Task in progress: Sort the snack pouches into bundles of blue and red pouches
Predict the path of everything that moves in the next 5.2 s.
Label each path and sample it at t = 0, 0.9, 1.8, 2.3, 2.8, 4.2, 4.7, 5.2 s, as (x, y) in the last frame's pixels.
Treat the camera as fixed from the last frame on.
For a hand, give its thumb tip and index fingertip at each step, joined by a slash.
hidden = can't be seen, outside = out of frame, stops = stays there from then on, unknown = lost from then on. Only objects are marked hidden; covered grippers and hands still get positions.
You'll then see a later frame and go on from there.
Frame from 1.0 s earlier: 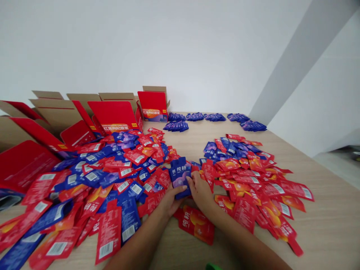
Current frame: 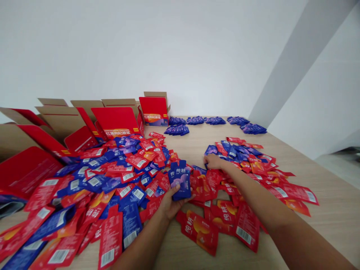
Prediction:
bundle of blue pouches: (179, 183) (178, 182) (177, 179) (180, 178) (185, 180) (188, 178) (186, 181) (182, 182)
blue pouch: (206, 164) (180, 181) hidden hidden hidden hidden hidden hidden
blue pouch: (199, 170) (199, 170) (202, 169) (191, 172) hidden hidden hidden hidden
left hand: (181, 185)/(183, 182) (179, 183)/(181, 181) (180, 189)/(181, 182) (186, 189)/(182, 177) (184, 183)/(187, 180) (187, 179)/(187, 180) (192, 187)/(190, 179) (183, 190)/(183, 184)
right hand: (210, 166)/(205, 164) (190, 191)/(180, 190) (204, 171)/(206, 171) (200, 170)/(198, 172) (192, 177)/(192, 172) (201, 174)/(198, 176) (196, 179)/(195, 170) (193, 175)/(190, 163)

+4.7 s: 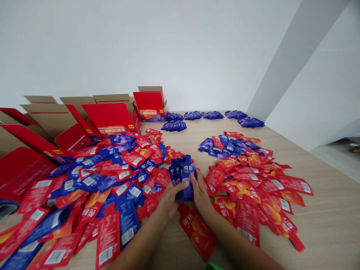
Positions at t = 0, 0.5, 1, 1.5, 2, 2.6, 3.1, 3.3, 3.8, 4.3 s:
bundle of blue pouches: (183, 177) (178, 178) (178, 179) (179, 181) (176, 179) (177, 179) (178, 178) (178, 179) (175, 178) (174, 180)
blue pouch: (222, 155) (222, 155) (217, 153) (204, 152) (180, 179) (183, 177) (194, 172) (186, 179) (176, 176) hidden
left hand: (189, 184)/(187, 176) (180, 186)/(180, 181) (178, 185)/(181, 179) (181, 184)/(182, 179) (176, 179)/(181, 178) (179, 180)/(182, 178) (181, 181)/(182, 178) (179, 179)/(178, 174) (180, 180)/(179, 176) (175, 181)/(180, 180)
right hand: (192, 175)/(192, 166) (189, 171)/(186, 159) (219, 150)/(217, 150) (210, 156)/(205, 154) (189, 192)/(179, 184) (193, 191)/(184, 177) (199, 178)/(195, 172) (195, 176)/(193, 171) (185, 178)/(184, 170) (197, 182)/(185, 170)

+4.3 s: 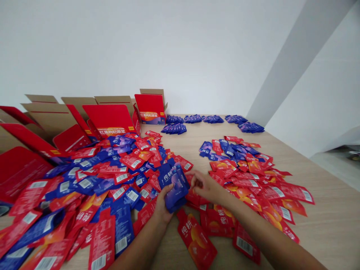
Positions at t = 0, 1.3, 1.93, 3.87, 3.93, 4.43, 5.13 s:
bundle of blue pouches: (173, 184) (179, 185) (168, 182) (193, 191) (196, 192) (197, 198) (195, 192)
small bunch of blue pouches: (206, 149) (184, 182) hidden hidden hidden hidden hidden
red pouch with orange fruit print: (197, 240) (197, 240) (196, 251) hidden hidden hidden hidden
left hand: (174, 185)/(178, 184) (180, 185)/(176, 177) (168, 181)/(170, 180) (198, 200)/(185, 179) (201, 204)/(188, 178) (196, 208)/(190, 185) (194, 202)/(186, 180)
right hand: (196, 187)/(184, 174) (188, 175)/(188, 166) (182, 210)/(181, 187) (202, 207)/(196, 180) (201, 215)/(195, 184) (198, 214)/(198, 184) (195, 210)/(200, 179)

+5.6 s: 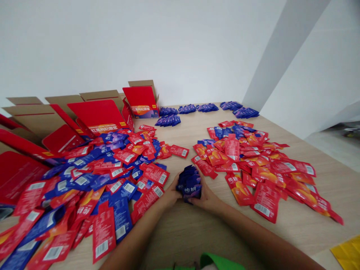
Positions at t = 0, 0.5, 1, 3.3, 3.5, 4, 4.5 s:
bundle of blue pouches: (189, 182) (192, 181) (192, 178) (193, 121) (192, 120) (192, 120) (189, 116)
right hand: (188, 200)/(193, 167) (186, 197)/(193, 171) (185, 193)/(193, 170) (191, 123)/(197, 116) (190, 122)/(198, 115) (190, 124)/(193, 118) (187, 119)/(191, 114)

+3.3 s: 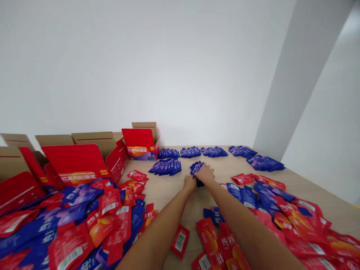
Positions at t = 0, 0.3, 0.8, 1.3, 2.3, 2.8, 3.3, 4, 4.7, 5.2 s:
bundle of blue pouches: (197, 170) (196, 170) (196, 169) (192, 163) (191, 163) (193, 164) (195, 166) stops
bunch of red pouches: hidden hidden hidden hidden hidden hidden (212, 246) (212, 246) outside (154, 268)
small bunch of red pouches: hidden hidden hidden hidden hidden hidden hidden hidden (241, 241) outside
left hand: (198, 174)/(198, 174) (195, 182)/(196, 176) (190, 183)/(194, 175) (192, 179)/(191, 168) (187, 178)/(189, 166) (187, 179)/(189, 165) (187, 193)/(191, 182) outside outside outside
right hand: (195, 173)/(203, 164) (194, 172)/(204, 163) (193, 175)/(198, 166) (190, 167)/(196, 160) (197, 172)/(198, 161) (201, 170)/(203, 160) (232, 226)/(222, 201) outside outside/(203, 243) (212, 235)/(211, 216)

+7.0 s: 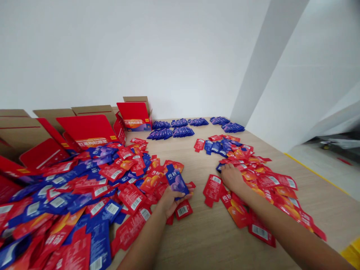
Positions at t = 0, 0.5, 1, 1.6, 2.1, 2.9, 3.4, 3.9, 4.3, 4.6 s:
blue pouch: (177, 183) (162, 178) (149, 180) (160, 178) (158, 170) (146, 189) (157, 196) (152, 174) (150, 166) (143, 169)
blue pouch: (222, 168) (210, 154) (175, 175) (175, 181) (172, 179) (171, 182) hidden hidden hidden hidden
blue pouch: (209, 147) (209, 147) (209, 147) (209, 147) (208, 145) (204, 158) (184, 188) (180, 180) (178, 180) (176, 180)
blue pouch: hidden hidden (213, 148) (213, 148) (213, 148) (213, 148) (213, 148) (213, 148) (212, 147) (202, 155)
left hand: (185, 193)/(185, 184) (183, 192)/(184, 181) (178, 180)/(180, 181) (186, 191)/(182, 183) (184, 194)/(183, 184) (180, 182)/(184, 186) (186, 193)/(188, 190) (185, 194)/(186, 186) (180, 193)/(184, 184) (179, 195)/(183, 184)
right hand: (224, 171)/(221, 169) (217, 160)/(215, 162) (178, 189)/(180, 198) (182, 180)/(181, 180) (205, 149)/(207, 145) (212, 155)/(209, 156) (184, 171)/(178, 174) (198, 160)/(198, 153) (205, 153)/(209, 149) (202, 162)/(200, 158)

